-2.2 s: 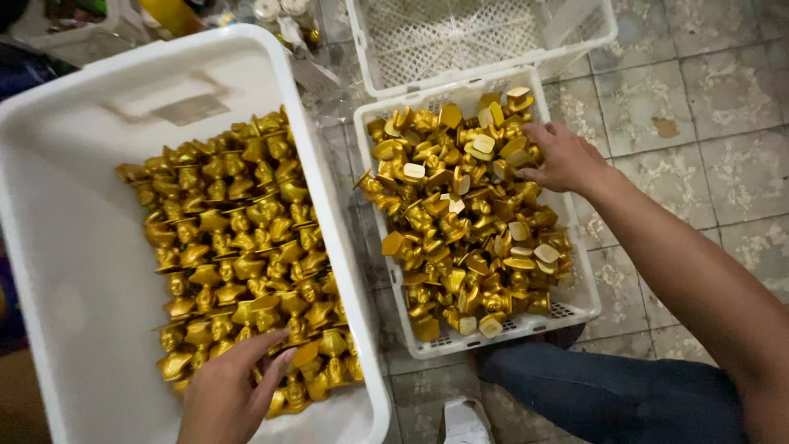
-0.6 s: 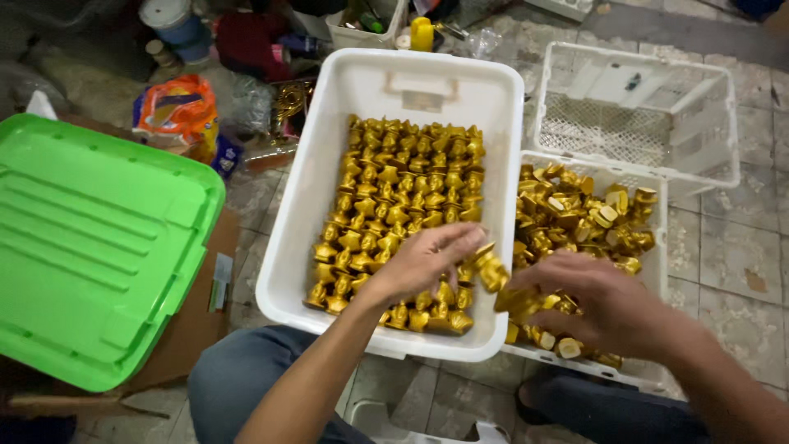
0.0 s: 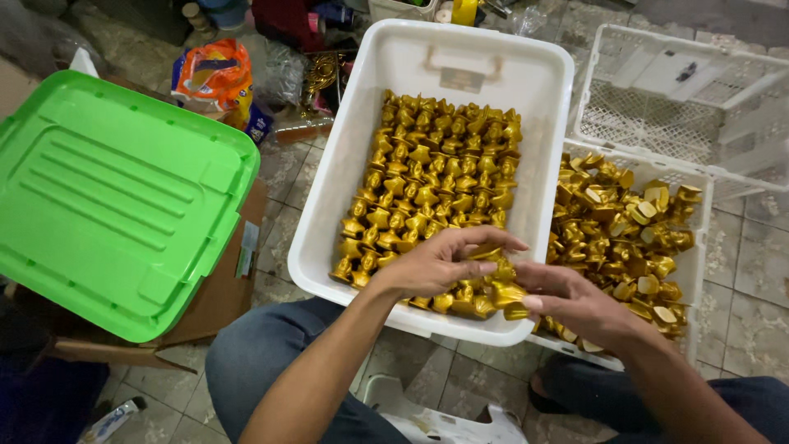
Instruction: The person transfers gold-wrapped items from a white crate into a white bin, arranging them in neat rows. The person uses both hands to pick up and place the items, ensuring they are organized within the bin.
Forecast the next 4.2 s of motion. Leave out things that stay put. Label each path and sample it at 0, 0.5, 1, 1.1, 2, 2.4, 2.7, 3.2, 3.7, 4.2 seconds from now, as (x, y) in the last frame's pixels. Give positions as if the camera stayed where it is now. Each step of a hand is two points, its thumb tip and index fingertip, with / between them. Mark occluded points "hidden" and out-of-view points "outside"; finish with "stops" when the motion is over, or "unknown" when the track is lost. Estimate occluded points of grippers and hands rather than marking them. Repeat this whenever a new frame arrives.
gold graduate bust figurine: (503, 284) (483, 270) (500, 191) (503, 193) (504, 207) stops
gold graduate bust figurine: hidden hidden hidden hidden hidden hidden hidden hidden (678, 271) (664, 286)
left hand: (501, 269)/(527, 242) (498, 268)/(481, 278) (513, 182)/(484, 183) (519, 189)/(486, 183) (507, 221)/(496, 223) (510, 221)/(496, 224) (511, 218)/(490, 221) (517, 208)/(492, 211) (507, 245)/(501, 234) (503, 245)/(498, 240)
right hand: (523, 302)/(488, 269) (470, 304)/(482, 269) (598, 222)/(602, 203) (613, 219)/(622, 201) (600, 247)/(608, 228) (593, 244)/(602, 224) (615, 234)/(622, 214) (694, 227)/(706, 215) (684, 276)/(680, 277) (662, 297)/(651, 279)

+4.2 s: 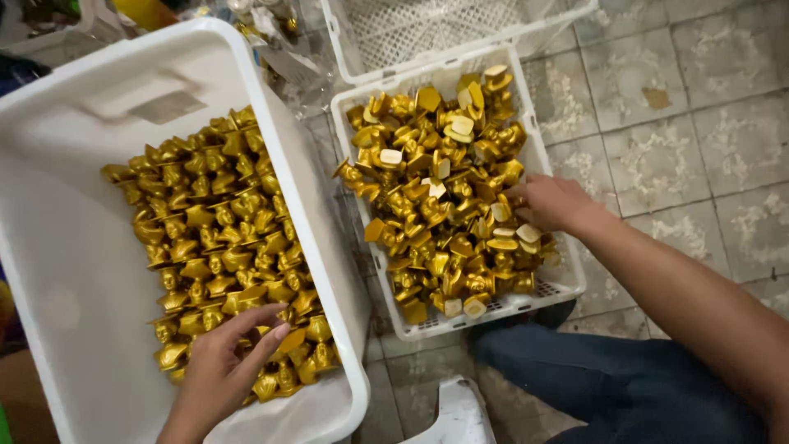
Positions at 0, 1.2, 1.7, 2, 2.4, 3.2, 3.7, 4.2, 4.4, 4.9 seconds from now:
gold graduate bust figurine: (518, 197) (329, 414) (289, 381) (251, 333) (272, 225) (293, 229) (285, 233) stops
left hand: (283, 328)/(289, 308) outside/(321, 355) (290, 408)/(292, 372) (272, 352)/(251, 322) (281, 229)/(272, 224) (302, 238)/(283, 226) (284, 236)/(275, 230) (241, 254)/(237, 243) (217, 298)/(216, 268) (233, 363)/(241, 322)
right hand: (519, 213)/(505, 193) outside/(347, 385) (312, 402)/(313, 376) (284, 433)/(270, 355) (301, 348)/(289, 287) (341, 347)/(327, 291) (352, 324)/(337, 271) (495, 181)/(494, 149) (444, 209)/(440, 178) (379, 205)/(365, 163)

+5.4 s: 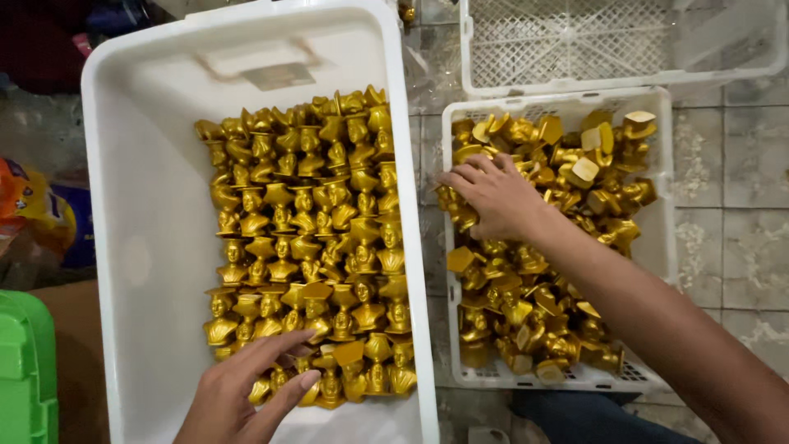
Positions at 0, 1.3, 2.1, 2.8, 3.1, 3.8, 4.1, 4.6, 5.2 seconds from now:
gold graduate bust figurine: (457, 201) outside (310, 255) (342, 246) (334, 252) (338, 255) (330, 265) stops
left hand: (315, 373)/(317, 332) outside/(373, 427) (325, 259)/(297, 237) (352, 250)/(333, 233) (346, 254)/(335, 258) (355, 263)/(330, 240) (341, 279)/(318, 216) (378, 278)/(364, 211) (325, 233)/(320, 218)
right hand: (471, 234)/(437, 177) outside outside/(416, 391) outside/(429, 385) outside/(427, 380) (445, 441)/(435, 375) (458, 434)/(454, 355) (449, 441)/(442, 371) (449, 435)/(442, 369)

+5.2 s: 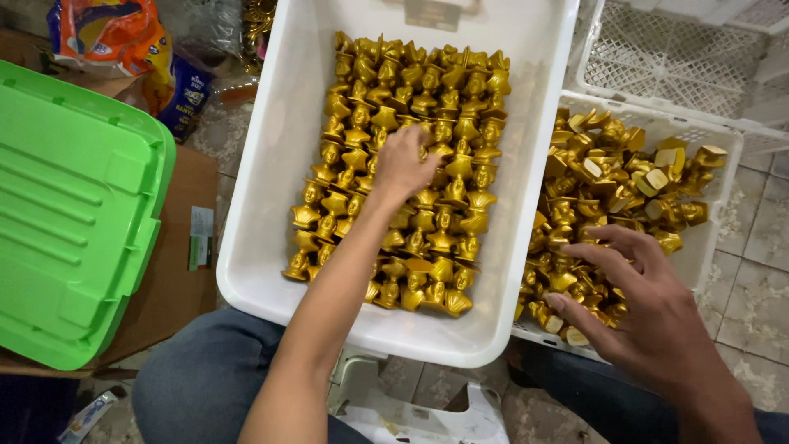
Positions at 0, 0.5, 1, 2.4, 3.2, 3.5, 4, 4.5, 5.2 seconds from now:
gold graduate bust figurine: (590, 170) (590, 170) (590, 170) (596, 172) (640, 162) (625, 188) (498, 266) (439, 310) (401, 160)
left hand: (434, 153)/(429, 141) (436, 186)/(415, 196) (434, 195)/(416, 197) (448, 236)/(440, 215) (464, 226)/(457, 211) (505, 270)/(499, 252) (492, 307)/(476, 215) (428, 345)/(427, 303) (414, 170)/(386, 183)
right hand: (556, 304)/(567, 250) (553, 305)/(562, 251) (569, 300)/(582, 245) (584, 184)/(597, 157) (635, 166)/(650, 150) (650, 199)/(658, 170) (543, 276)/(528, 264) (460, 310)/(460, 287) (505, 300)/(509, 253)

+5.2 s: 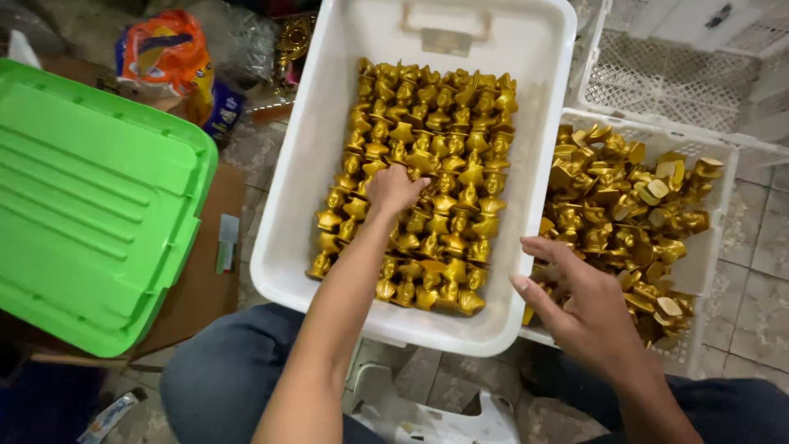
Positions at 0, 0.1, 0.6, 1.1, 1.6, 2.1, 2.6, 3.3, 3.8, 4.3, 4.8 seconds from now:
gold graduate bust figurine: (418, 169) (420, 169) (422, 176) (428, 177) stops
gold graduate bust figurine: hidden hidden hidden hidden hidden hidden (593, 178) (583, 166) (637, 141) (546, 311) (442, 203)
left hand: (430, 178)/(404, 189) (432, 180)/(408, 193) (439, 192)/(417, 204) (445, 199)/(416, 207) (441, 191)/(418, 200) (447, 211)/(431, 194) (471, 240)/(460, 217) (455, 242)/(449, 218) (483, 227)/(479, 203) (533, 349)/(535, 303) (450, 232)/(429, 241)
right hand: (517, 283)/(520, 243) (525, 280)/(527, 246) (522, 292)/(522, 257) (517, 293)/(517, 255) (532, 292)/(533, 254) (773, 238)/(764, 218) (601, 198)/(615, 180) (555, 184)/(590, 148) (601, 175)/(653, 110) (574, 291)/(518, 264) (593, 224)/(534, 209)

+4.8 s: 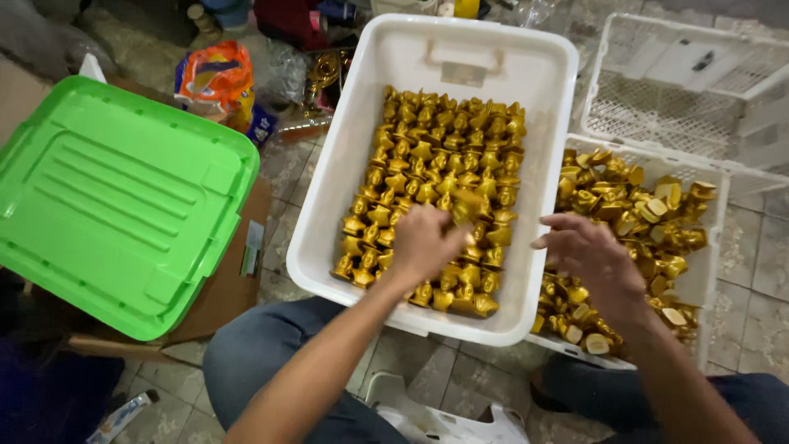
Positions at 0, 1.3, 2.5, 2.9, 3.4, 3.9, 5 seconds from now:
gold graduate bust figurine: (464, 207) (429, 191) stops
left hand: (470, 233)/(450, 242) (435, 200)/(424, 206) (430, 199)/(418, 202) (431, 200)/(420, 201) (414, 184)/(417, 193) (414, 179)/(416, 183) (482, 225)/(484, 217)
right hand: (600, 221)/(546, 213) (554, 253)/(536, 239) (561, 249)/(547, 236) (561, 251)/(548, 235) (570, 246)/(556, 233) (633, 221)/(629, 206) (580, 257)/(602, 261)

